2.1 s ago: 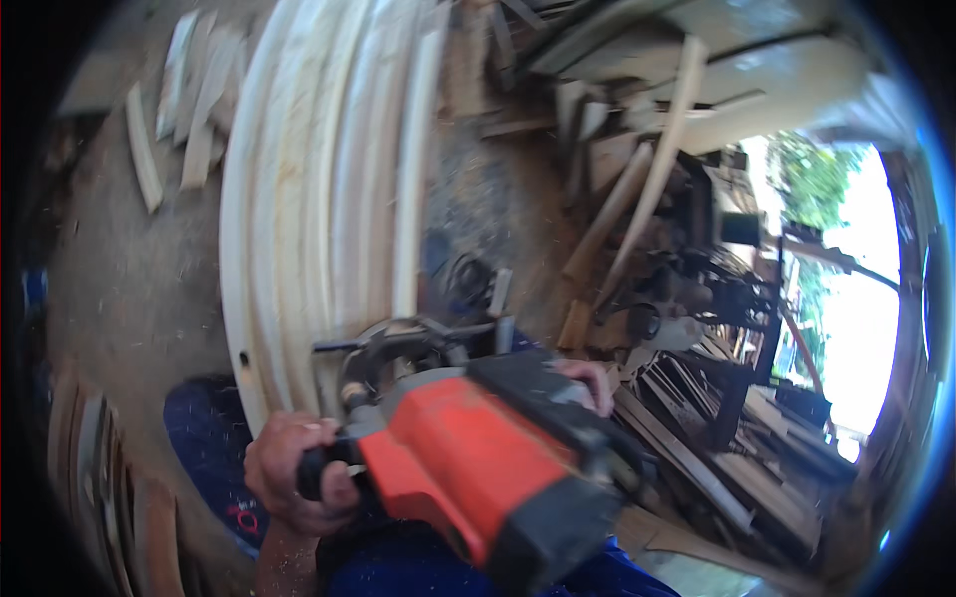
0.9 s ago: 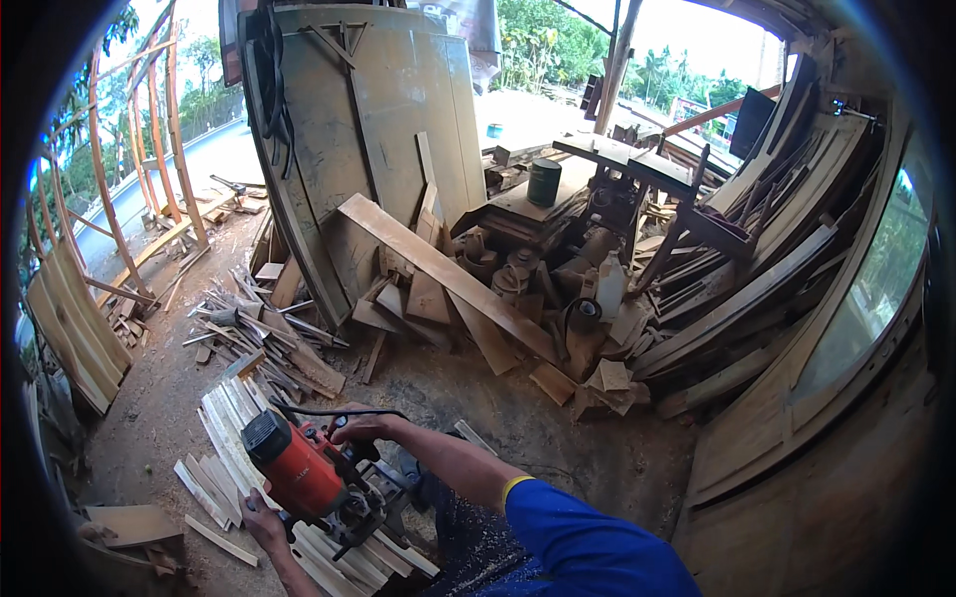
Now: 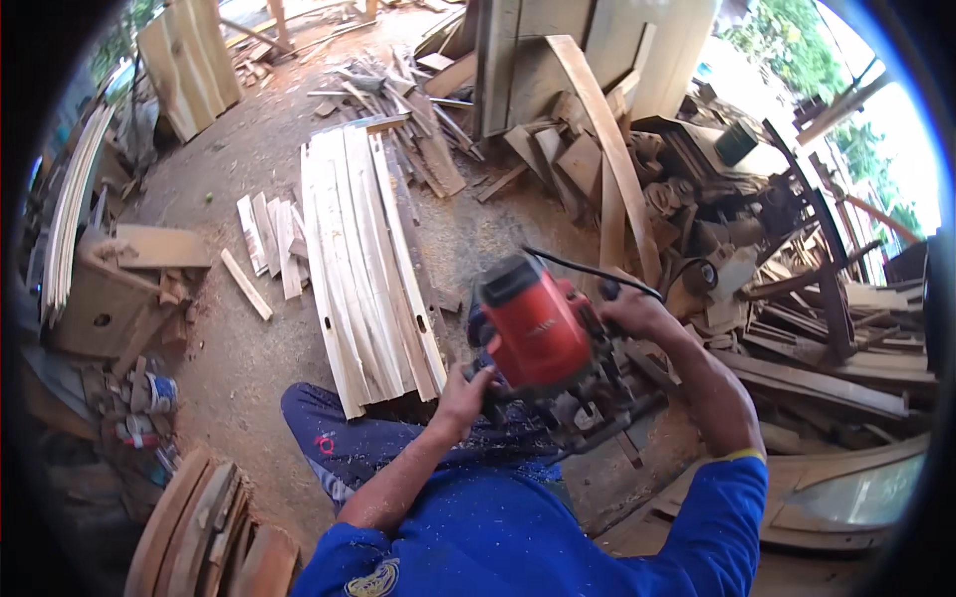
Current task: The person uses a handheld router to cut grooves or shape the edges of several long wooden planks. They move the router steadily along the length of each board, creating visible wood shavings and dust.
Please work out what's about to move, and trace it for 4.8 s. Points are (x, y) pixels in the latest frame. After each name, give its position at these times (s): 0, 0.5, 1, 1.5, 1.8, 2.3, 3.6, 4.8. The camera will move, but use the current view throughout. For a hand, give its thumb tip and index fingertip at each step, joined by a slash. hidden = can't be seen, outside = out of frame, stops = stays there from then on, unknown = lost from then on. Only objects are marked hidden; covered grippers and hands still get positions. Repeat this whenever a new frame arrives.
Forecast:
red and black handheld router: (538, 340) (571, 353) (561, 374) (590, 375) (589, 369) (585, 346) stops
long pale wooden plank with a slot: (402, 254) (402, 254) (402, 254) (403, 250) (401, 245) (401, 238) (386, 217) (321, 273)
left hand: (488, 360)/(485, 363) (535, 392)/(516, 398) (538, 412)/(518, 428) (456, 313)/(437, 300) (437, 297)/(428, 289) (450, 294)/(436, 276) (418, 246)/(375, 214) (339, 286)/(314, 269)
right hand: (599, 307)/(600, 286) (621, 345)/(619, 333) (600, 359)/(599, 358) (620, 372)/(615, 363) (618, 365)/(614, 355) (590, 349)/(587, 335) (619, 350)/(614, 331) (615, 356)/(612, 339)

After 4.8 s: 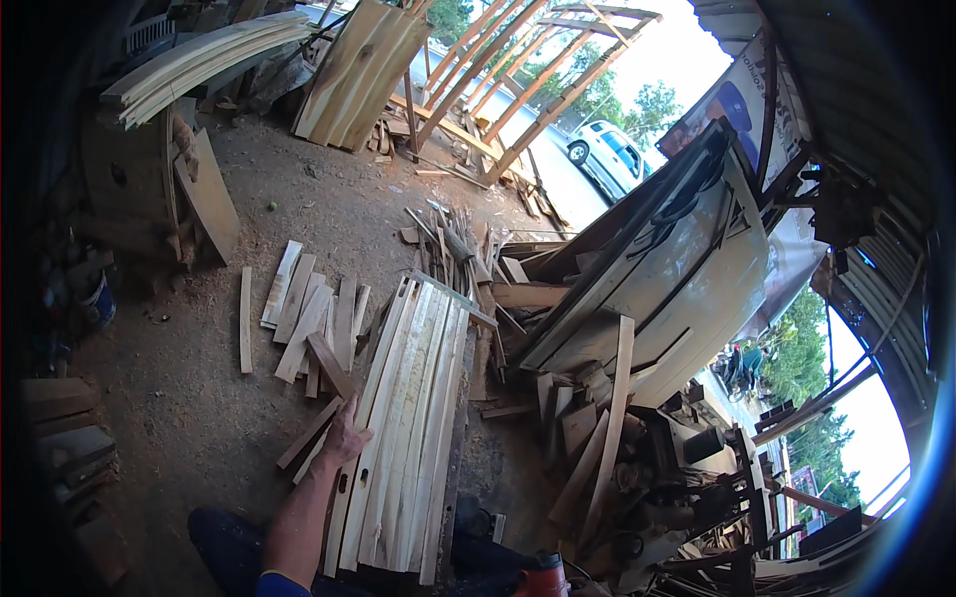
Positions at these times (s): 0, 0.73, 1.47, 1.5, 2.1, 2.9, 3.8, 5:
red and black handheld router: (542, 579) (543, 580) (534, 595) (533, 595) outside outside outside (514, 593)
long pale wooden plank with a slot: (366, 410) (375, 416) (379, 422) (379, 421) (389, 406) (400, 393) stops
left hand: (373, 433)/(355, 396) (385, 443)/(361, 405) (383, 448)/(364, 410) (385, 448)/(365, 410) (388, 409)/(372, 376) (463, 544)/(446, 531) outside outside
right hand: (568, 593)/(566, 580) (558, 586)/(557, 573) (574, 596)/(572, 585) (574, 596)/(572, 586) (562, 593)/(561, 579) outside/(556, 593) outside outside

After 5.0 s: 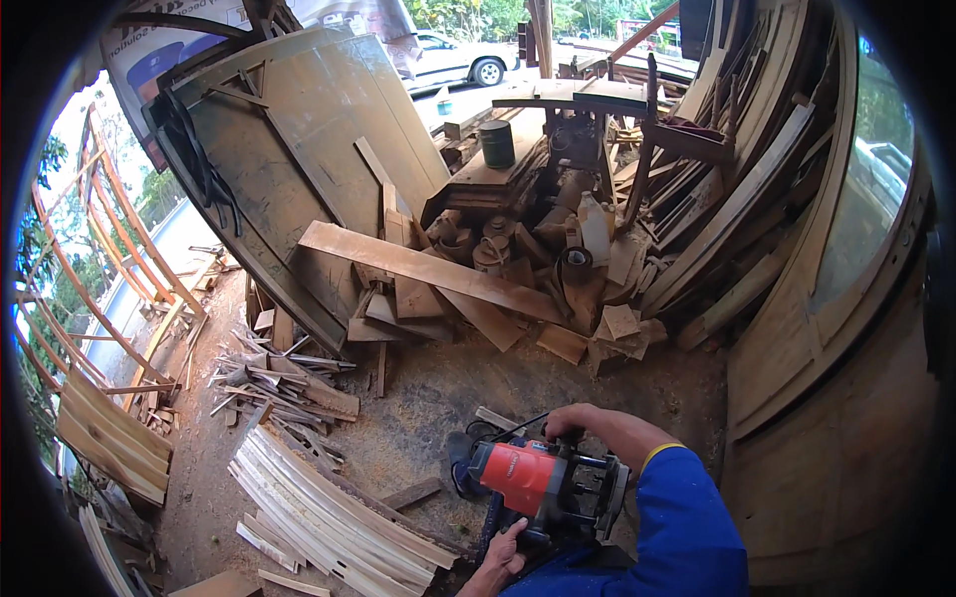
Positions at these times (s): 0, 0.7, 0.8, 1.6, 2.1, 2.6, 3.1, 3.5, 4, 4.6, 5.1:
red and black handheld router: (523, 478) (533, 417) (525, 372) (361, 504) (346, 516) (340, 499) (343, 498) (344, 503) (348, 506) stops
left hand: (528, 521)/(531, 518) (516, 478)/(487, 468) (488, 437)/(441, 415) (325, 547)/(290, 530) (325, 558)/(297, 550) (316, 543)/(290, 539) (320, 546)/(296, 543) (323, 546)/(300, 545) stops
right hand: (554, 442)/(563, 443) (563, 384)/(562, 351) (561, 358)/(562, 321) (384, 446)/(386, 427) (351, 467)/(351, 452) (352, 447)/(352, 441) (354, 440)/(364, 451) (349, 448)/(349, 456) (362, 450)/(352, 448) (355, 442)/(352, 438) (361, 449)/(354, 439)

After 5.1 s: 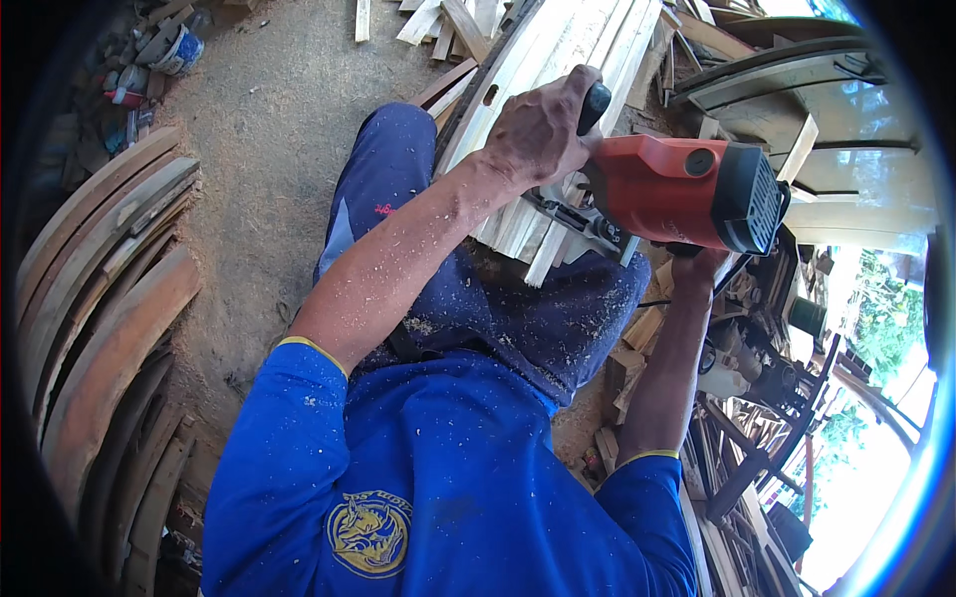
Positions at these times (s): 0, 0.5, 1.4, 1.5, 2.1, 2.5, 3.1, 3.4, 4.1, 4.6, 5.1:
red and black handheld router: (668, 191) (668, 198) (619, 193) (621, 197) (633, 186) (630, 188) (610, 189) (610, 176) (620, 190) (612, 185) (615, 162)
left hand: (596, 126)/(594, 80) (588, 143)/(582, 86) (540, 117)/(540, 102) (537, 124)/(538, 108) (552, 132)/(555, 102) (540, 138)/(542, 103) (535, 111)/(521, 107) (535, 104)/(531, 97) (546, 131)/(532, 111) (538, 106)/(531, 102) (545, 92)/(538, 89)
right hand: (722, 221)/(717, 195) (711, 222)/(705, 208) (694, 214)/(683, 212) (692, 218)/(681, 218) (693, 223)/(685, 222) (688, 224)/(683, 224) (687, 208)/(677, 209) (684, 204)/(677, 203) (679, 222)/(676, 220) (685, 206)/(680, 205) (683, 198)/(677, 197)

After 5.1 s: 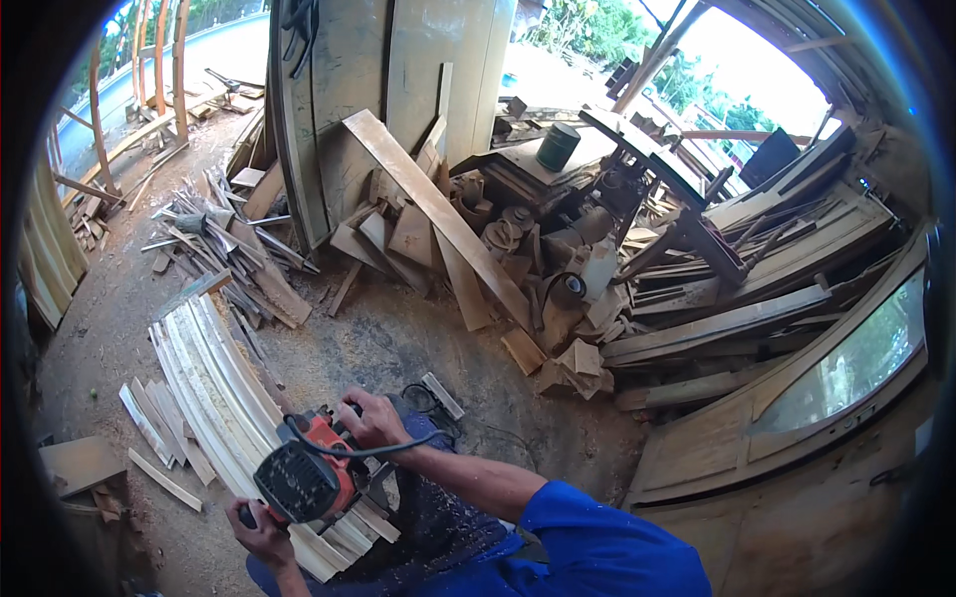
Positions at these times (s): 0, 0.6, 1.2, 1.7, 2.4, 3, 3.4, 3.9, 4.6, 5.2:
red and black handheld router: (309, 472) (305, 467) (306, 468) (291, 467) (302, 466) (305, 467) (308, 463) (309, 467) (303, 464) (327, 432)
left hand: (256, 505)/(254, 504) (249, 499)/(247, 499) (248, 494)/(246, 498) (244, 499)/(241, 499) (248, 498)/(245, 497) (250, 497)/(248, 496) (253, 493)/(250, 494) (257, 497)/(250, 497) (255, 498)/(246, 498) (253, 478)/(246, 479)
right hand: (346, 414)/(349, 410) (341, 409)/(341, 405) (339, 408)/(341, 406) (333, 411)/(335, 406) (339, 414)/(339, 408) (341, 410)/(343, 403) (341, 408)/(343, 401) (345, 413)/(350, 408) (342, 405)/(346, 394) (360, 375)/(354, 365)

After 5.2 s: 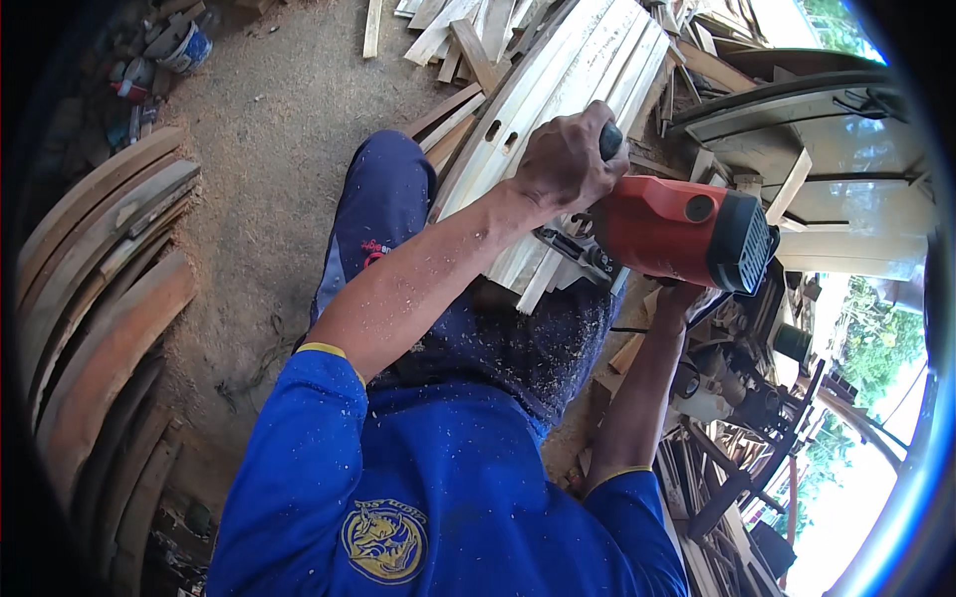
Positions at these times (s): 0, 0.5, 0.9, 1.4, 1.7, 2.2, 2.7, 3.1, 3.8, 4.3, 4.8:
left hand: (624, 148)/(605, 132) (623, 151)/(605, 131) (603, 157)/(589, 136) (614, 155)/(599, 134) (607, 151)/(592, 130) (608, 152)/(594, 131) (614, 149)/(599, 129) (630, 150)/(610, 128) (627, 148)/(609, 127) (626, 142)/(609, 125) (617, 145)/(599, 127)
right hand: (708, 250)/(705, 238) (707, 249)/(705, 237) (691, 247)/(691, 235) (698, 249)/(699, 237) (691, 248)/(693, 237) (690, 245)/(694, 233) (696, 244)/(700, 232) (703, 244)/(706, 232) (705, 240)/(708, 227) (704, 242)/(709, 229) (692, 239)/(699, 227)

